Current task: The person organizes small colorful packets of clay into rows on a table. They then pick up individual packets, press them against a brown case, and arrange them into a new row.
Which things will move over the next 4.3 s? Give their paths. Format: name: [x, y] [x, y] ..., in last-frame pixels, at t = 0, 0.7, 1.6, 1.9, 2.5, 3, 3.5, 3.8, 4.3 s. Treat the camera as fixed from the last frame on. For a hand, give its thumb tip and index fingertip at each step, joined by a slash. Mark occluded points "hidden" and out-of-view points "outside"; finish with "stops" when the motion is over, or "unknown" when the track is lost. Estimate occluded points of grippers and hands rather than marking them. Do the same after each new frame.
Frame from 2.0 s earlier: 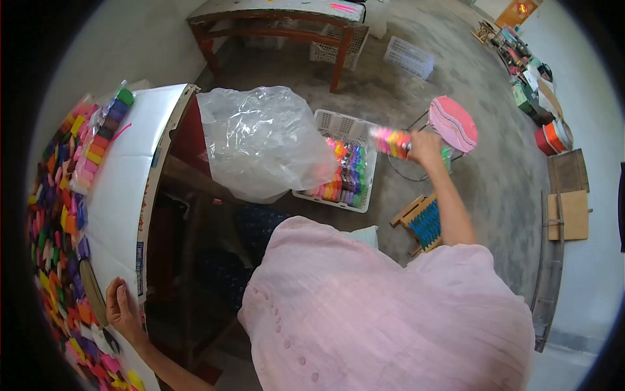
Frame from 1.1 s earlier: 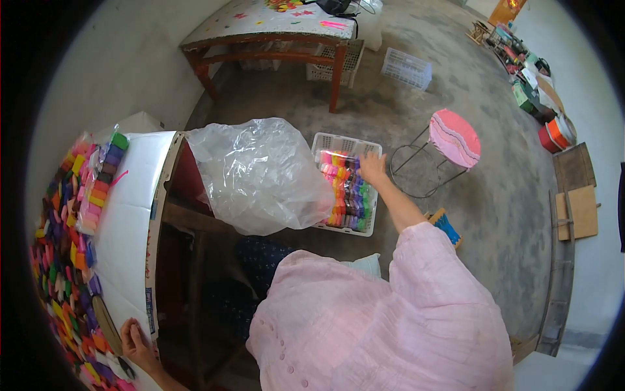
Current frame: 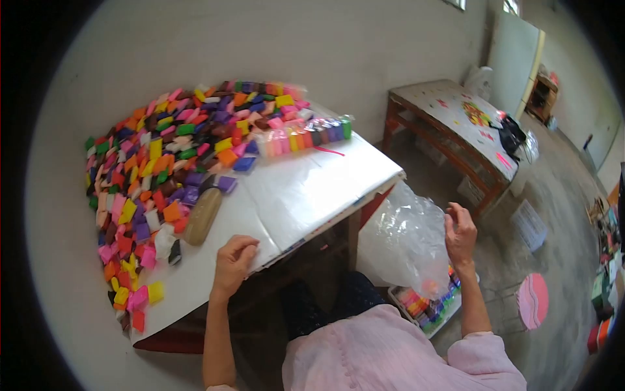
white clay packet: hidden hidden hidden hidden [151, 181] [217, 209] [227, 227] [237, 232] [232, 223]
left hand: [252, 248]/[257, 245] [230, 236]/[229, 230] [144, 195]/[142, 192] [146, 187]/[145, 184] [149, 197]/[149, 197] [214, 224]/[215, 223] [226, 232]/[220, 233] [236, 238]/[228, 239] [232, 236]/[227, 238]
right hand: [448, 216]/[451, 205] [242, 204]/[241, 200] [239, 215]/[239, 211] [238, 215]/[238, 211] [235, 214]/[235, 208] [218, 202]/[216, 193] [238, 229]/[233, 218] [246, 233]/[240, 222] [246, 227]/[247, 221]

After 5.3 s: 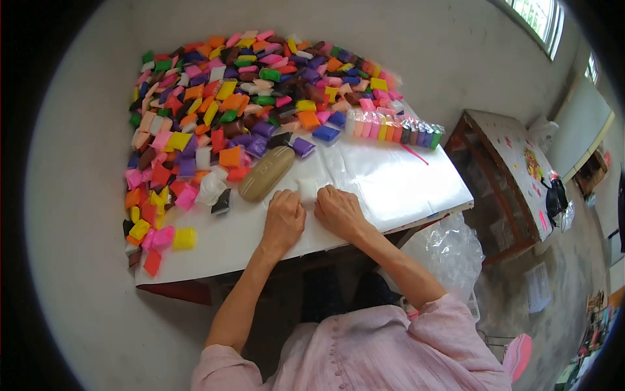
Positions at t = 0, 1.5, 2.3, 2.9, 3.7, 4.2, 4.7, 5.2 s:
brown glasses case: [267, 173] [267, 173] [267, 173] [278, 172] stops
white clay packet: [310, 189] [319, 192] [325, 170] [298, 160] [303, 163] [299, 162] stops
left hand: [299, 204]/[295, 206] [319, 209]/[305, 204] [302, 190]/[295, 175] [292, 186]/[270, 170] [293, 194]/[263, 169] [170, 149]/[161, 136] [171, 149]/[167, 136] [203, 138]/[202, 129]
right hand: [319, 204]/[324, 201] [329, 203]/[336, 201] [325, 186]/[317, 171] [300, 175]/[300, 155] [309, 179]/[309, 151] [328, 187]/[329, 176] stops

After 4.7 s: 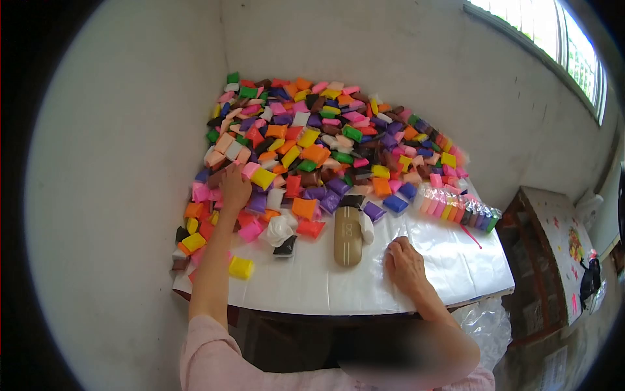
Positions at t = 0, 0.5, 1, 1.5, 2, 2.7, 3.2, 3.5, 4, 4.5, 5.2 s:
peach clay packet: hidden hidden [268, 165] [369, 228] [394, 272] [399, 273] [399, 272] [403, 271] [418, 271] [379, 225] [378, 226]
left hand: [243, 178]/[242, 164] [280, 179]/[281, 171] [288, 179]/[285, 175] [349, 238]/[351, 235] [393, 283]/[385, 280] [393, 287]/[390, 285] [393, 282]/[388, 282] [392, 281]/[388, 281] [398, 277]/[399, 275] [356, 249]/[345, 230] [359, 254]/[346, 232]
right hand: [389, 257]/[391, 248] [388, 258]/[390, 249] [389, 256]/[391, 249] [385, 242]/[382, 234] [400, 288]/[404, 275] [408, 287]/[415, 282] [411, 284]/[415, 282] [411, 287]/[416, 286] [418, 284]/[406, 257] [378, 235]/[378, 222] [378, 239]/[378, 216]

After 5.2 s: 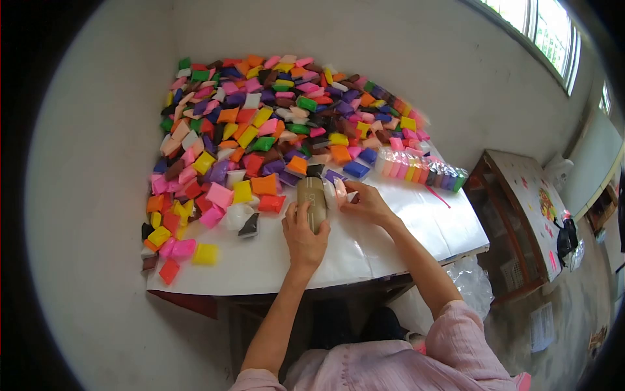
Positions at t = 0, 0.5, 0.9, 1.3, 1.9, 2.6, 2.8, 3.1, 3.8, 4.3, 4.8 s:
light pink clay packet: [268, 127] [268, 127] [268, 127] [268, 127] [268, 127] [267, 134] [308, 183] [354, 235] [362, 244] [363, 244] [367, 244]
left hand: [323, 223]/[308, 202] [317, 219]/[300, 202] [254, 174]/[251, 167] [269, 188]/[270, 184] [262, 137]/[260, 128] [264, 138]/[261, 124] [302, 186]/[299, 173] [351, 237]/[345, 229] [349, 242]/[351, 236] [353, 247]/[349, 245] [353, 251]/[350, 250]
right hand: [341, 206]/[339, 183] [365, 223]/[368, 208] [370, 227]/[373, 224] [370, 228]/[373, 224] [371, 228]/[373, 224] [371, 227]/[374, 224] [371, 228]/[373, 223] [373, 226]/[372, 219] [373, 240]/[366, 225] [374, 238]/[376, 226] [370, 261]/[380, 255]

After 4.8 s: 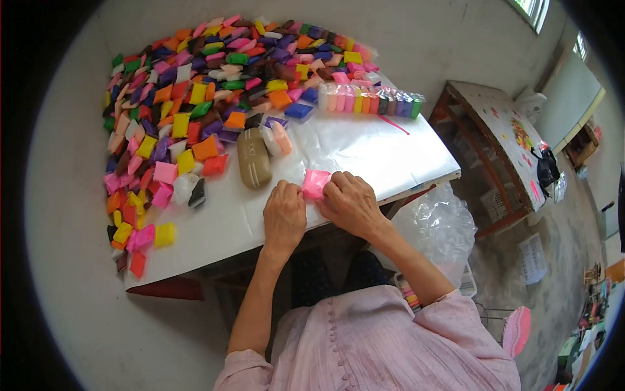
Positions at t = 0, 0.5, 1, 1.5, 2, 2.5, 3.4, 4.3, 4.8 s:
light pink clay packet: [315, 184] [312, 179] [316, 178] [319, 177] [322, 169] [312, 125] [291, 134] stops
hot pink clay packet: [162, 195] [162, 195] [162, 195] [162, 195] [162, 195] [162, 195] [162, 195] [168, 196] [206, 190]
left hand: [301, 195]/[298, 194] [305, 195]/[301, 194] [308, 190]/[303, 193] [309, 191]/[305, 194] [317, 200]/[315, 194] [308, 186]/[305, 185] [303, 188]/[300, 190] [170, 197]/[160, 196] [205, 198]/[198, 185]
right hand: [322, 202]/[332, 194] [327, 193]/[330, 189] [329, 190]/[335, 187] [329, 192]/[334, 188] [318, 177]/[329, 164] [308, 140]/[314, 122] [303, 148]/[302, 120] [330, 165]/[327, 151] [312, 164]/[311, 155]

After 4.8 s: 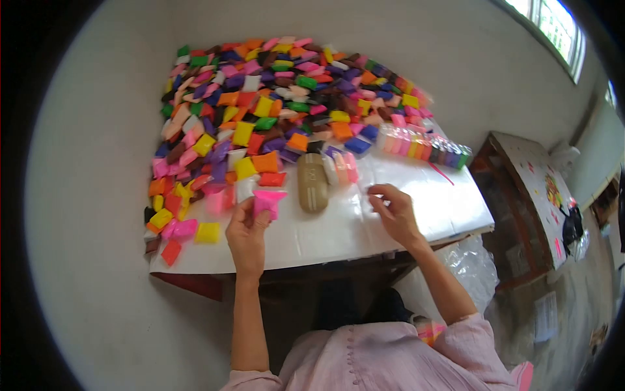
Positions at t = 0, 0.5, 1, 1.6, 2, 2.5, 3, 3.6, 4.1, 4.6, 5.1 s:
hot pink clay packet: [268, 203] [343, 224] [345, 221] [348, 215] [347, 214] [352, 217] [353, 219] [355, 219] [348, 213] [361, 207] [374, 165]
left hand: [266, 210]/[260, 196] [344, 225]/[340, 221] [335, 226]/[334, 225] [340, 225]/[336, 227] [341, 228]/[336, 230] [342, 228]/[338, 229] [342, 226]/[338, 225] [343, 226]/[338, 226] [344, 226]/[340, 225] [353, 231]/[352, 228] [353, 209]/[352, 203]
right hand: [369, 200]/[369, 191] [347, 209]/[350, 209] [346, 206]/[350, 199] [356, 229]/[362, 224] [360, 228]/[364, 223] [363, 235]/[364, 228] [371, 219]/[350, 197] [358, 238]/[367, 228] [360, 226]/[367, 226] [360, 212]/[362, 212] [372, 171]/[374, 163]

